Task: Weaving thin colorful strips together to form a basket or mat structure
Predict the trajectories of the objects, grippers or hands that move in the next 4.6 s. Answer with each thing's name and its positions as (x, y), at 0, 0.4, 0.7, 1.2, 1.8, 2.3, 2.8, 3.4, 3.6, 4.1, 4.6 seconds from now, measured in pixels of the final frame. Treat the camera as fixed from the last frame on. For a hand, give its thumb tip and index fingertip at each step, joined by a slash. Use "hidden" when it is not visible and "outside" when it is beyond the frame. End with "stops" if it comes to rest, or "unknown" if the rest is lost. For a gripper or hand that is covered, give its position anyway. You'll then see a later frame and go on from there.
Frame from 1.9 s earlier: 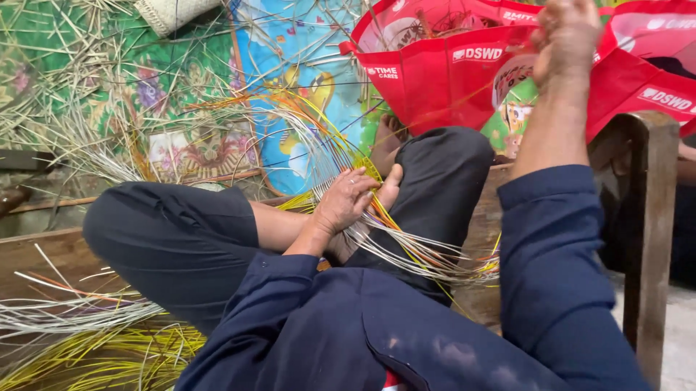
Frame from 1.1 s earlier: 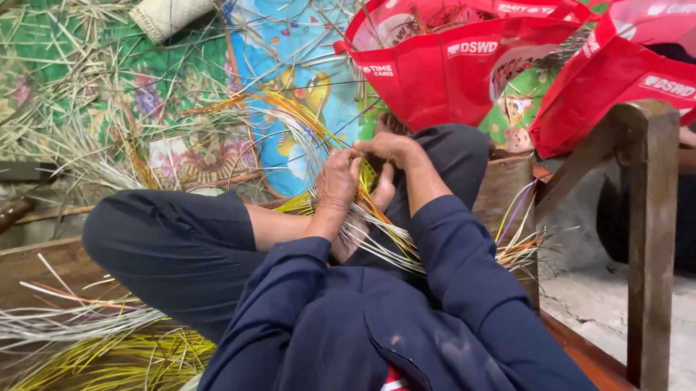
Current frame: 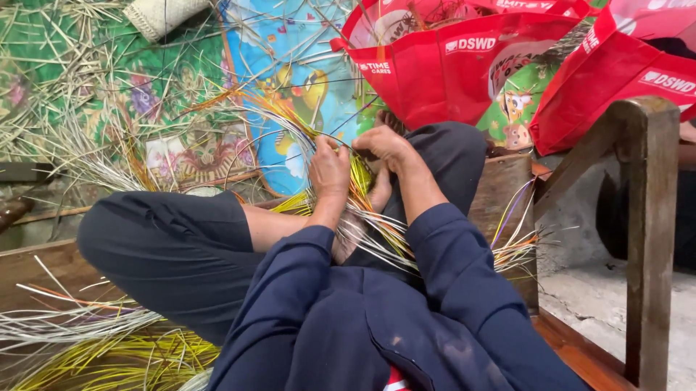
left hand: (343, 147)/(335, 149) (361, 163)/(356, 161) (355, 153)/(352, 157) (348, 155)/(342, 154) (347, 156)/(349, 158) (357, 162)/(350, 156) (346, 152)/(347, 154) (364, 162)/(356, 161) (357, 158)/(351, 161) (337, 147)/(331, 148) (330, 168)/(334, 155)
right hand: (355, 144)/(361, 136) (504, 62)/(498, 55) (338, 158)/(343, 169) (387, 111)/(389, 111) (345, 142)/(361, 141) (465, 71)/(455, 66) (349, 142)/(364, 145) (486, 73)/(471, 68) (336, 187)/(329, 186) (357, 133)/(357, 133) (321, 200)/(311, 200)

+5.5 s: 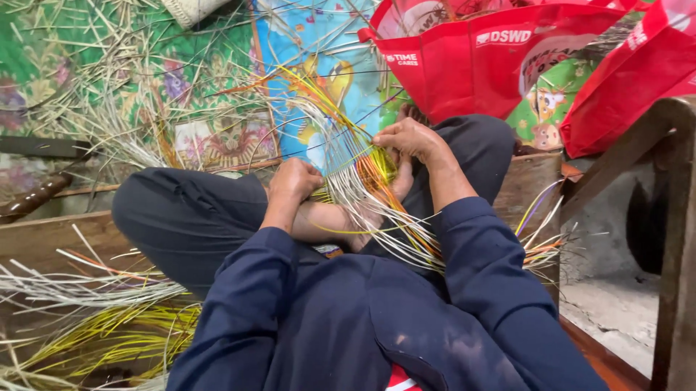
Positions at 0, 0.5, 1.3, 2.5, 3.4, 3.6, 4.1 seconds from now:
partly woven basket with long white, yellow and orange strips: (355, 172) (353, 171) (358, 173) (363, 168) (359, 173) (360, 160) (353, 156)
single thin yellow strip: (326, 229) (321, 230) (275, 228) hidden hidden hidden hidden
left hand: (320, 184)/(320, 181) (310, 176)/(315, 172) (295, 153)/(292, 155) (103, 229)/(98, 216) (326, 160)/(328, 156) (331, 169)/(329, 162) (334, 164)/(333, 159)
right hand: (379, 141)/(376, 139) (376, 144)/(378, 144) (377, 141)/(379, 143) (385, 140)/(386, 144) (309, 149)/(309, 149) (288, 17)/outside (382, 157)/(375, 148)

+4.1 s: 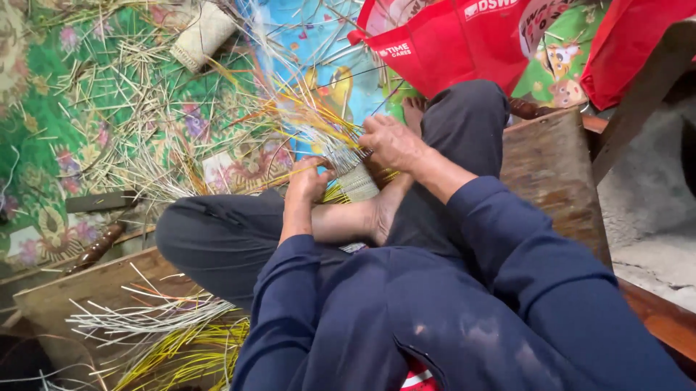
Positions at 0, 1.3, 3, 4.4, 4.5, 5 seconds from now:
partly woven basket with long white, yellow and orange strips: (348, 163) (335, 164) stops
left hand: (333, 175)/(332, 170) (328, 177)/(318, 174) (338, 183)/(321, 174) (331, 181)/(324, 181) (339, 182)/(325, 181) (340, 184)/(333, 181)
right hand: (374, 158)/(365, 150) (350, 161)/(342, 169) (340, 171)/(342, 171) (346, 180)/(347, 179) (339, 169)/(342, 168) (341, 176)/(344, 173)

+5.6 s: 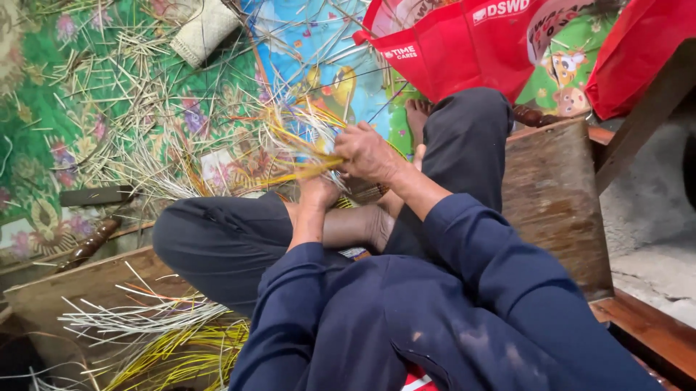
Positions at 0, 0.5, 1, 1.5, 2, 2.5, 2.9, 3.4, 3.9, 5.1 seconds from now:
left hand: (343, 178)/(335, 173) (354, 176)/(337, 167) (356, 174)/(343, 176) (340, 176)/(333, 178) (343, 174)/(335, 172) (355, 175)/(344, 173) (345, 178)/(339, 175) (354, 177)/(344, 171) (320, 162)/(327, 170) (348, 165)/(343, 176)
right hand: (334, 165)/(343, 161) (346, 163)/(354, 161) (352, 162)/(356, 164) (354, 165)/(355, 167) (353, 163)/(358, 165) (356, 167)/(359, 167) (357, 166)/(360, 167) (360, 170)/(365, 171) (354, 167)/(359, 163) (353, 170)/(359, 165)

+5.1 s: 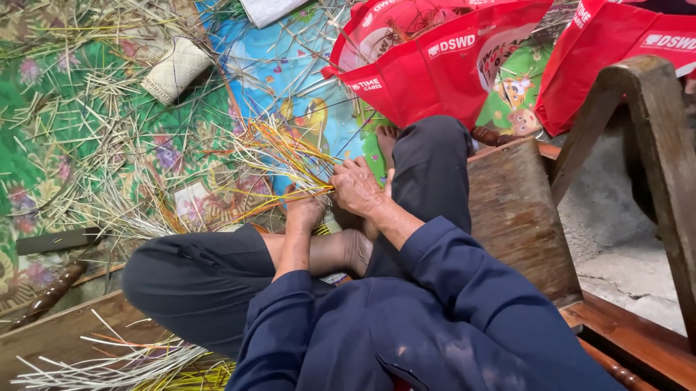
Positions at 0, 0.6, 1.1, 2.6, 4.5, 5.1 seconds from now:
right hand: (331, 194)/(337, 188) (335, 193)/(338, 188) (329, 193)/(330, 185) (327, 189)/(335, 184) (315, 181)/(326, 179) (326, 186)/(335, 183)

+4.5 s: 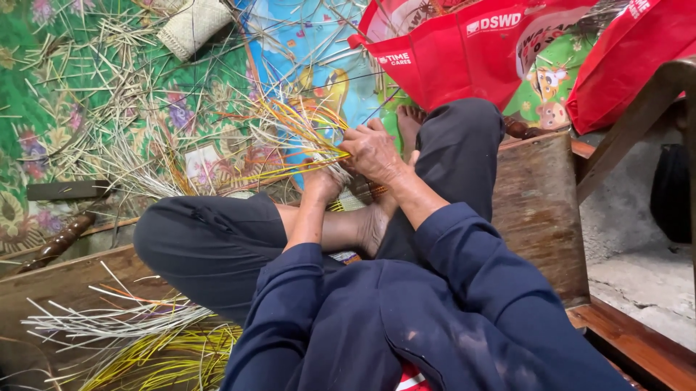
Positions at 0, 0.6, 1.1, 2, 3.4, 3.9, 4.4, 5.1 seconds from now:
left hand: (344, 163)/(335, 170) (344, 164)/(337, 172) (337, 165)/(337, 161) (344, 169)/(342, 167) (335, 164)/(338, 157) (335, 164)/(318, 160) (342, 170)/(335, 171) (355, 162)/(344, 173)
right hand: (336, 153)/(347, 152) (346, 160)/(355, 158) (343, 155)/(356, 159) (343, 148)/(355, 151) (339, 154)/(351, 151) (364, 161)/(370, 158) (353, 166)/(363, 162) (368, 180)/(369, 166)

